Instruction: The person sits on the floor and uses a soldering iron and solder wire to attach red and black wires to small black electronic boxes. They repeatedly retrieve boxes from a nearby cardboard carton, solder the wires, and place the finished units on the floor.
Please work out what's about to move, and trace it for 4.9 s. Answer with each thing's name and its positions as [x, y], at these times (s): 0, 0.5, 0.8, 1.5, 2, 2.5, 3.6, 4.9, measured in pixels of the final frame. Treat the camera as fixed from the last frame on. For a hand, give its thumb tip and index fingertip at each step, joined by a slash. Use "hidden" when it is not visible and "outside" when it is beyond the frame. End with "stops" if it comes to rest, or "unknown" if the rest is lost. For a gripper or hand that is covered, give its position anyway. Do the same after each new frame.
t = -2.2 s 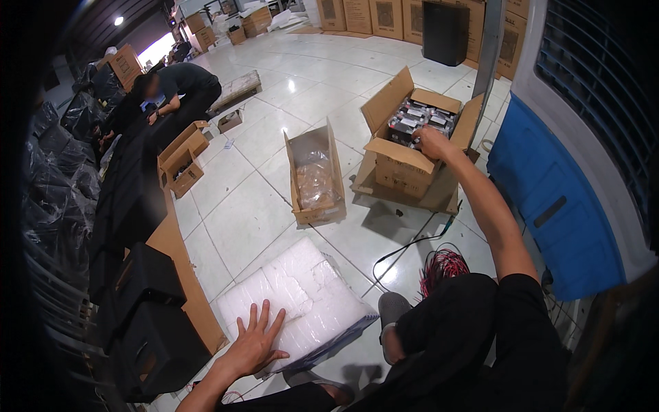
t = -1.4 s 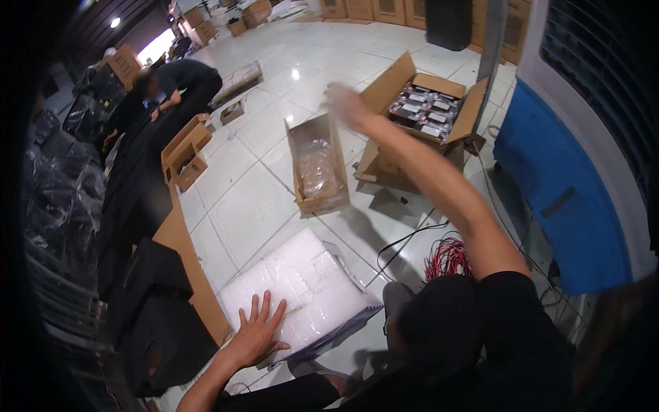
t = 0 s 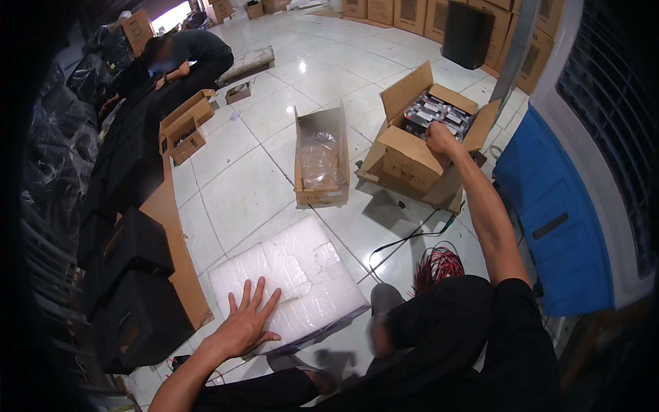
small black battery with white label: hidden hidden hidden hidden [430, 125] [447, 72] [279, 299] [266, 301]
clear plastic bag: hidden hidden hidden hidden [428, 121] [443, 62] [288, 309] [290, 315]
right hand: [428, 139]/[428, 137] [433, 148]/[442, 136] [434, 150]/[441, 135] [435, 144]/[418, 141] [429, 130]/[424, 127] [454, 29]/[448, 24] [310, 321]/[280, 269] [280, 286]/[297, 278]

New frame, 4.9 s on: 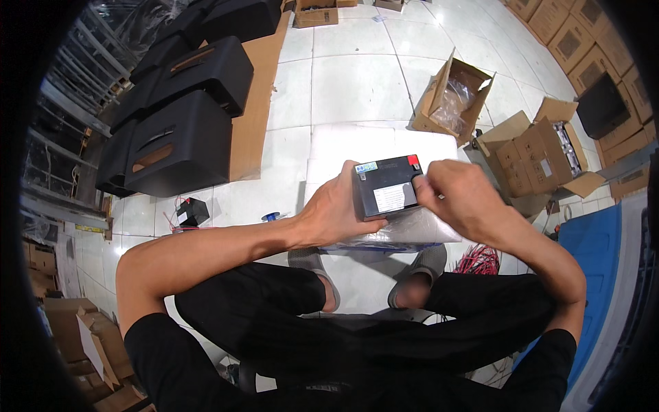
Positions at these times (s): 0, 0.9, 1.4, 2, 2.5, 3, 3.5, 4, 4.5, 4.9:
small black battery with white label: [387, 187] [381, 189] [392, 185] [408, 171] [425, 167] [397, 200] [399, 212] [409, 176] [401, 169] [366, 164]
clear plastic bag: [396, 216] [382, 223] [360, 194] [353, 85] [445, 50] [449, 108] stops
left hand: [380, 226]/[359, 171] [374, 228]/[356, 172] [364, 213]/[359, 171] [307, 85]/[313, 78] [380, 105]/[378, 65] [363, 247]/[375, 148] [370, 239]/[383, 172] [386, 211]/[382, 152] [385, 203]/[377, 149] [341, 183]/[338, 142]
right hand: [421, 182]/[441, 185] [407, 208]/[410, 145] [390, 217]/[403, 147] [391, 200]/[402, 135] [457, 57]/[457, 43] [447, 118]/[448, 117] [440, 113]/[450, 116] [470, 116]/[472, 109] [467, 205]/[467, 163] [537, 253]/[535, 254]

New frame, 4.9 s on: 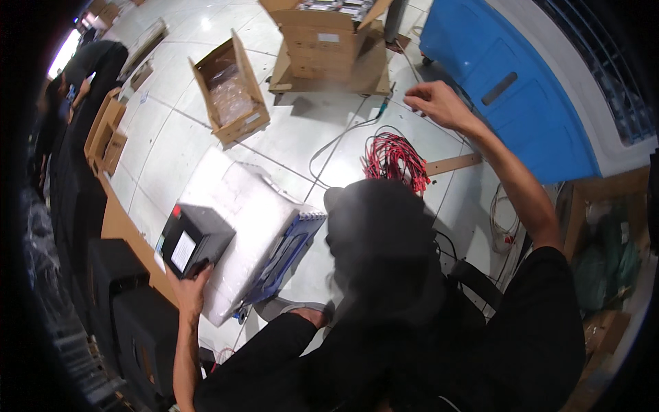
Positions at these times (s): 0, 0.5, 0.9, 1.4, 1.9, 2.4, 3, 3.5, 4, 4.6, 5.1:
red and black wire lead: hidden [399, 143] [400, 140] [437, 128] [422, 162] [444, 136] [497, 102] [518, 131] [325, 37] [197, 349] [173, 254]
left hand: [206, 264]/[177, 243] [198, 269]/[191, 264] [205, 270]/[199, 263] [206, 264]/[200, 264] [205, 263]/[201, 260] [205, 261]/[199, 257] [124, 299]/[120, 251] [125, 281]/[121, 249] [106, 258]/[183, 251] [109, 278]/[129, 276] [166, 278]/[196, 285]
right hand: [405, 103]/[408, 104] [401, 147]/[407, 145] [403, 142]/[404, 146] [437, 124]/[432, 129] [422, 171]/[424, 167] [460, 124]/[456, 124] [562, 44]/[543, 36] [516, 75]/[509, 85] unknown

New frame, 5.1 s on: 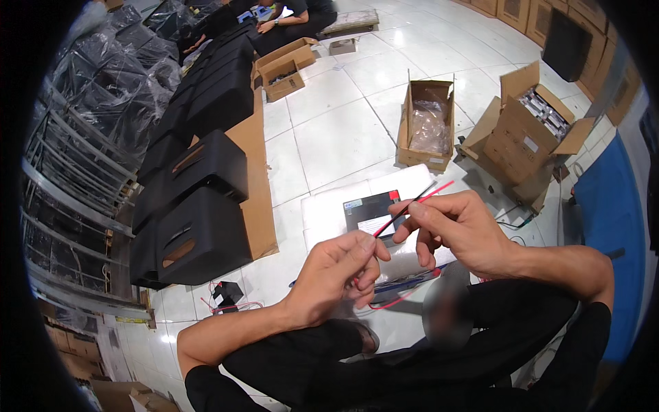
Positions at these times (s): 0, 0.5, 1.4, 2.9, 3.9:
red and black wire lead: [389, 225] [403, 249] [393, 253] [402, 291] [393, 286]
left hand: [367, 235]/[383, 259] [404, 265]/[411, 271] [399, 264]/[397, 252] [358, 233]/[371, 261] [362, 223]/[368, 217]
right hand: [415, 211]/[394, 223] [412, 221]/[403, 241] [408, 230]/[399, 246] [419, 204]/[431, 222] [403, 202]/[417, 222]

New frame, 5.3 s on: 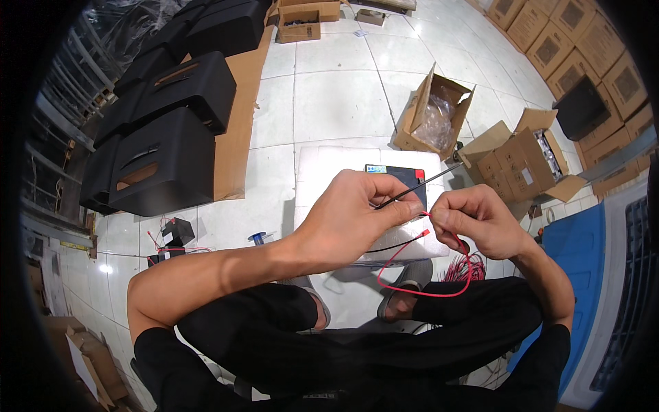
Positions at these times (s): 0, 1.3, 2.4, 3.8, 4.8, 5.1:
red and black wire lead: [412, 276] [409, 260] [414, 265] [389, 259] [384, 263] [397, 263]
left hand: [417, 211]/[413, 213] [392, 182]/[391, 195] [392, 182]/[393, 197] [395, 188]/[390, 202] [358, 219]/[346, 232] [389, 237]/[381, 248]
right hand: [436, 216]/[438, 237] [440, 180]/[445, 190] [436, 181]/[444, 188] [434, 202]/[438, 196] [413, 202]/[409, 186] [404, 221]/[401, 199]

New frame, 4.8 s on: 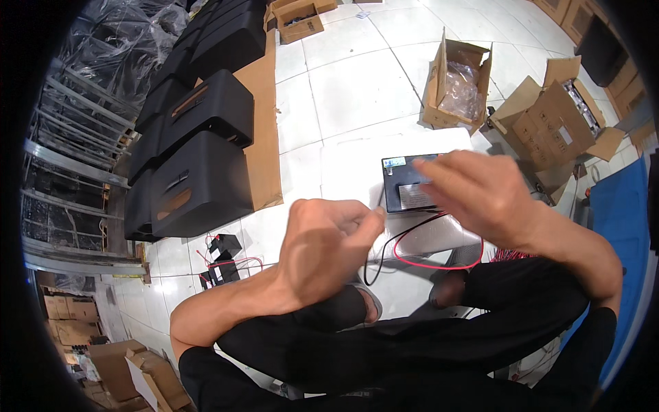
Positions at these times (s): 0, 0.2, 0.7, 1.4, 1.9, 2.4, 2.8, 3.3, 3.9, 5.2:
red and black wire lead: [412, 257] [435, 261] [457, 224] [455, 224] [436, 250] [429, 251] [428, 247] [417, 254] [419, 252] [401, 241]
left hand: [377, 216]/[369, 228] [413, 230]/[409, 241] [447, 245]/[428, 259] [432, 252]/[410, 262] [376, 183]/[371, 174] [373, 177]/[368, 169] [365, 175]/[364, 174] [380, 177]/[379, 184] [391, 177]/[382, 186] [247, 132]/[255, 146]
right hand: [437, 187]/[429, 170] [432, 208]/[423, 185] [419, 179]/[416, 171] [423, 193]/[410, 179] [426, 200]/[411, 183] [428, 211]/[408, 185] [447, 196]/[440, 169] [408, 213]/[410, 200] [405, 199]/[407, 187] [591, 139]/[584, 144]

